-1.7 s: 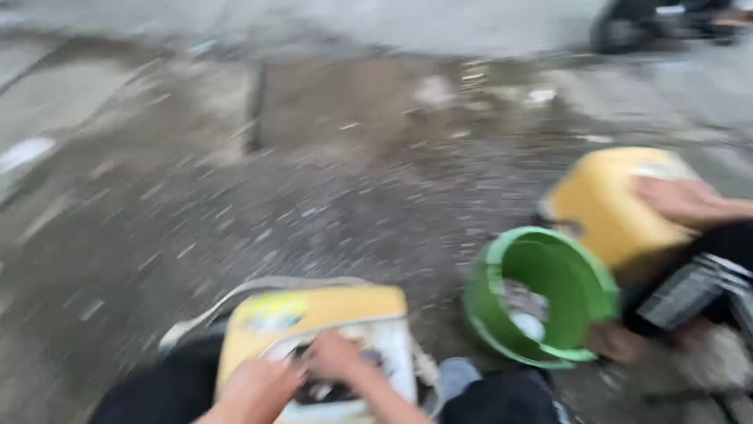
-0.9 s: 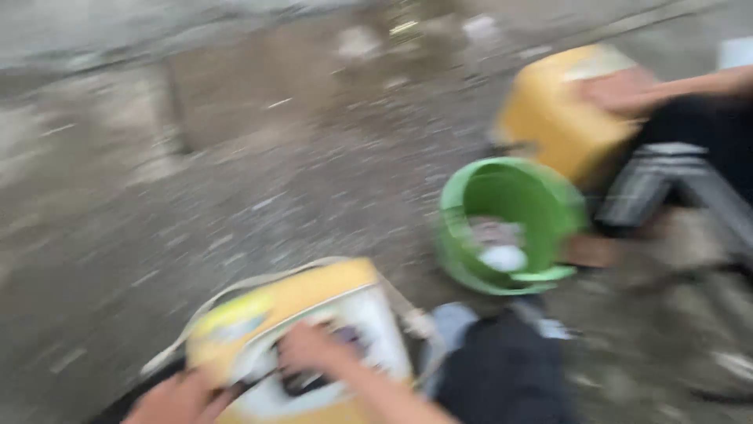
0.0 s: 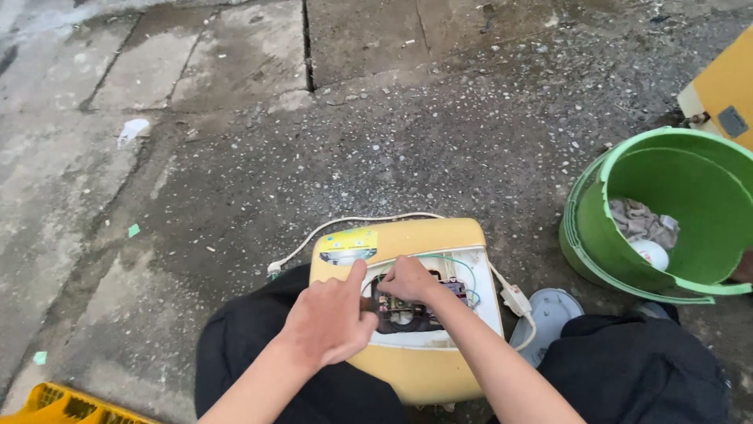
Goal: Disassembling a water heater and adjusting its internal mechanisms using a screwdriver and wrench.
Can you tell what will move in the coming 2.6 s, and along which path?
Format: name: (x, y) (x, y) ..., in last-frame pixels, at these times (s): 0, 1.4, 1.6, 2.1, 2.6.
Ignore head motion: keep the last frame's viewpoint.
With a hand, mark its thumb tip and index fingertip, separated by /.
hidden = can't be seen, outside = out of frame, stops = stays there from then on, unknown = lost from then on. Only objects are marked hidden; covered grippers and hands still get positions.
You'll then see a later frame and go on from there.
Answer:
left hand: (363, 314)/(356, 276) (365, 290)/(357, 274) (364, 296)/(365, 284) (370, 314)/(364, 305) (356, 303)/(355, 305)

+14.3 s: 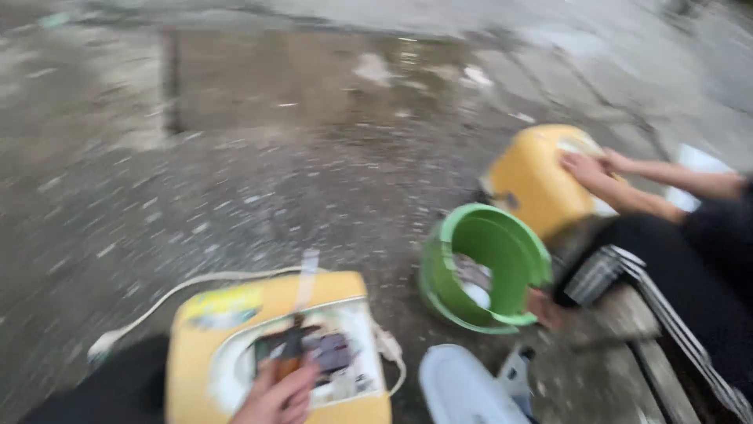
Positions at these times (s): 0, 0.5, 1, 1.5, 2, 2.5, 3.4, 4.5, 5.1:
screwdriver with black and orange handle: (296, 330) (221, 337) (155, 341) (183, 355) (196, 355) (232, 354) (192, 350) (205, 338) (211, 338)
silver combination wrench: hidden (233, 418) (178, 398) (199, 411) (205, 380) hidden hidden hidden hidden
left hand: (315, 372)/(311, 369) (236, 355)/(262, 347) (202, 374)/(188, 368) (221, 383)/(209, 381) (221, 388)/(210, 376) (230, 389)/(219, 386) (227, 383)/(187, 382) (243, 383)/(192, 373) (244, 382)/(197, 369)

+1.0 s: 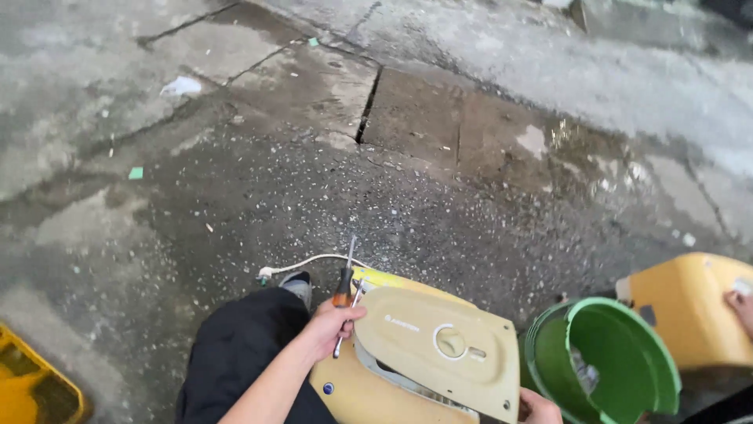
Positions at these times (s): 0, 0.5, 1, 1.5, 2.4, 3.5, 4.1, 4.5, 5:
beige water heater cover panel: (438, 346) (438, 346) (432, 354) (431, 352) (422, 349) (428, 343) (426, 347) stops
screwdriver with black and orange handle: (346, 276) (354, 294) (361, 299) (379, 312) (354, 295) (370, 291) (371, 292) (430, 325) (433, 330)
silver combination wrench: (346, 322) (350, 339) (360, 320) hidden hidden hidden hidden hidden hidden
left hand: (366, 314)/(357, 305) (370, 327)/(362, 322) (371, 331)/(362, 319) (371, 336)/(363, 329) (371, 330)/(343, 315) (386, 335)/(351, 311) (384, 336)/(354, 310) (413, 337)/(420, 326) (410, 332)/(409, 329)
right hand: (494, 414)/(501, 386) (505, 388)/(495, 383) (483, 381)/(486, 407) (470, 372)/(477, 391) (463, 373)/(483, 399) (482, 366)/(483, 384) (477, 374)/(479, 379) (462, 366)/(459, 345) (455, 365)/(455, 334)

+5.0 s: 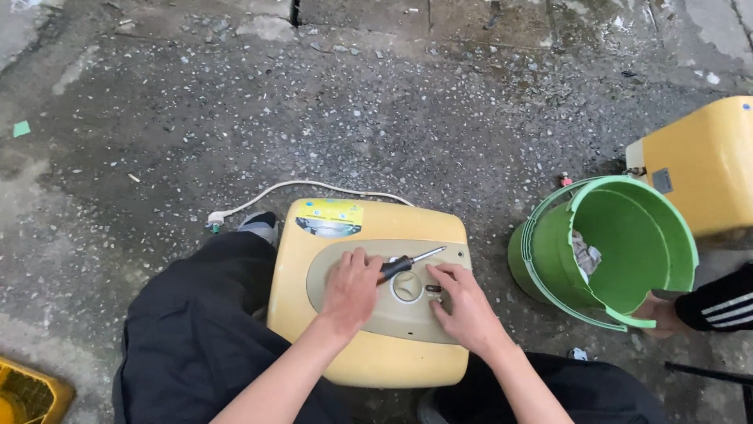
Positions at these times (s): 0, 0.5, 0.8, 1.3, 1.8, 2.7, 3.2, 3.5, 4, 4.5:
screwdriver with black and orange handle: (404, 264) (401, 265) (397, 257) (391, 249) (400, 256) (402, 270) (400, 263) stops
right hand: (432, 303)/(429, 266) (436, 301)/(431, 262) (428, 291)/(427, 264) (401, 289)/(399, 263) (405, 293)/(403, 281) (425, 289)/(423, 279) (404, 292)/(405, 284) (403, 298)/(405, 302) (411, 293)/(404, 289) (409, 299)/(398, 289)

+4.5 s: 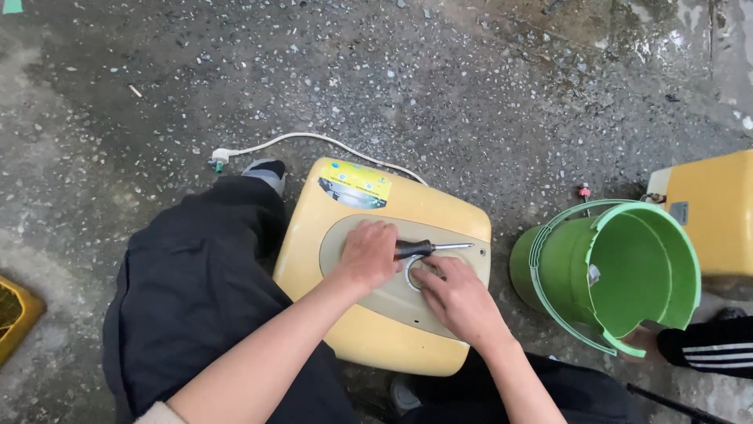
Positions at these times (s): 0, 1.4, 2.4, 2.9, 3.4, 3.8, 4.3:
screwdriver with black and orange handle: (424, 247) (425, 244) (424, 246) (420, 219) (424, 208) (451, 223) (455, 251)
left hand: (400, 265)/(392, 247) (404, 265)/(392, 246) (399, 266)/(391, 246) (405, 254)/(391, 245) (411, 242)/(394, 234) (435, 254)/(412, 247) (433, 278)/(413, 270)
right hand: (427, 288)/(416, 275) (432, 280)/(425, 267) (419, 286)/(420, 275) (469, 297)/(466, 280) (469, 281)/(466, 282) (479, 343)/(476, 357) (467, 326)/(482, 328)

